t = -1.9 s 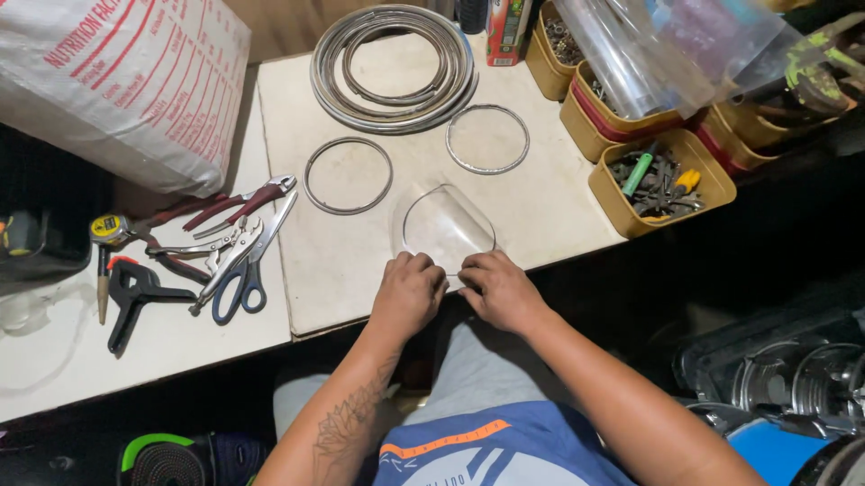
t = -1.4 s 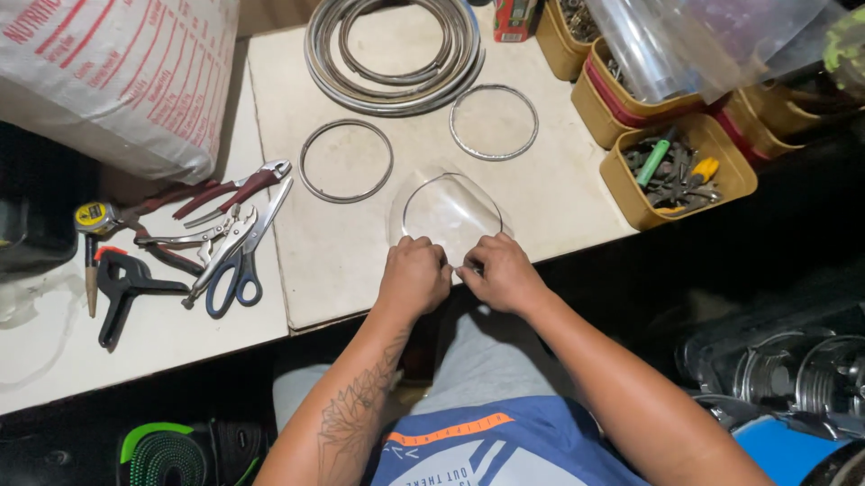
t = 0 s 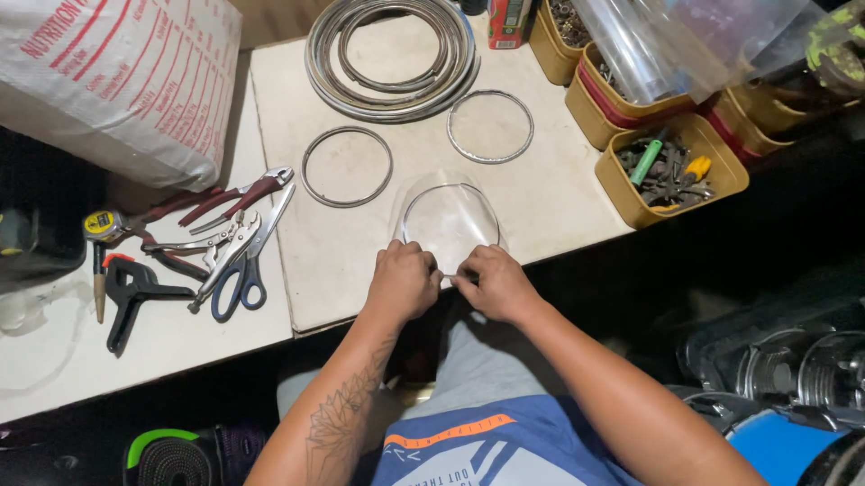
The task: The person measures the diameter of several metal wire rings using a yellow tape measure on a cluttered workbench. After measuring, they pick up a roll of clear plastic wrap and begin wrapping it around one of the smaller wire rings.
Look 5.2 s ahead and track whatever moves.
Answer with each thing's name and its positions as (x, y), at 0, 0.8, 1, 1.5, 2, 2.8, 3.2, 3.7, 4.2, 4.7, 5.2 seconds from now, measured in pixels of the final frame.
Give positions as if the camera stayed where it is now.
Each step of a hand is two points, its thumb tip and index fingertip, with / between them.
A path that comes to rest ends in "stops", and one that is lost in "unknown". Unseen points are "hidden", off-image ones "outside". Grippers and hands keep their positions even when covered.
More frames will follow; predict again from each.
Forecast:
small metal wire ring: (451, 229) (442, 230) (437, 228) (427, 227) (429, 225) (443, 230) (444, 229) (446, 227) (447, 231) (445, 230) (439, 228)
clear plastic sheet: (447, 219) (442, 221) (433, 218) (421, 218) (424, 215) (436, 218) (442, 219) (444, 220) (446, 223) (448, 222) (440, 220)
right hand: (456, 279)/(461, 276) (456, 295)/(456, 278) (453, 290)/(456, 275) (446, 278)/(452, 272) (439, 270)/(451, 269) (453, 295)/(458, 283) (450, 281)/(452, 275) (446, 274)/(455, 274) (448, 270)/(454, 265) (454, 300)/(449, 282) (448, 278)/(457, 275)

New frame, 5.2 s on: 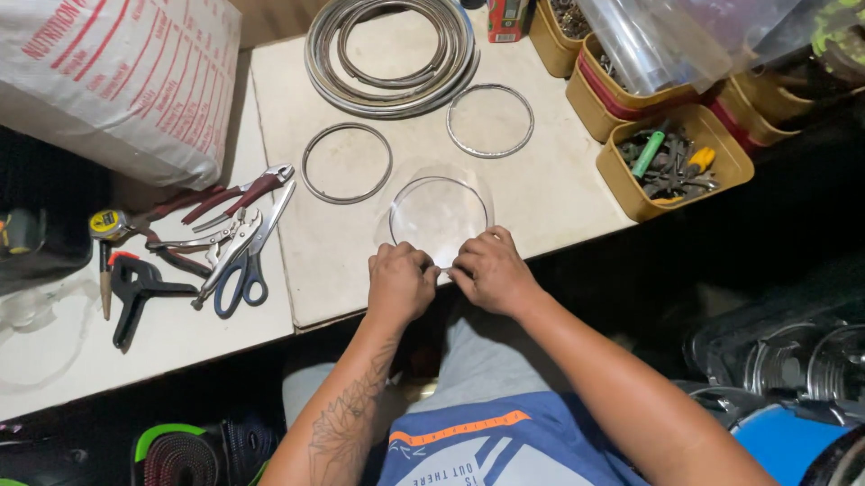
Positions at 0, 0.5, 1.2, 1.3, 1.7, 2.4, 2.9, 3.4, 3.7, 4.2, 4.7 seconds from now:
right hand: (449, 272)/(458, 269) (447, 268)/(462, 268) (455, 285)/(458, 273) (453, 283)/(457, 273) (452, 272)/(457, 271) (457, 286)/(455, 275) (449, 271)/(454, 269) (446, 268)/(452, 264) (455, 289)/(454, 272) (453, 273)/(456, 268) (448, 264)/(458, 261)

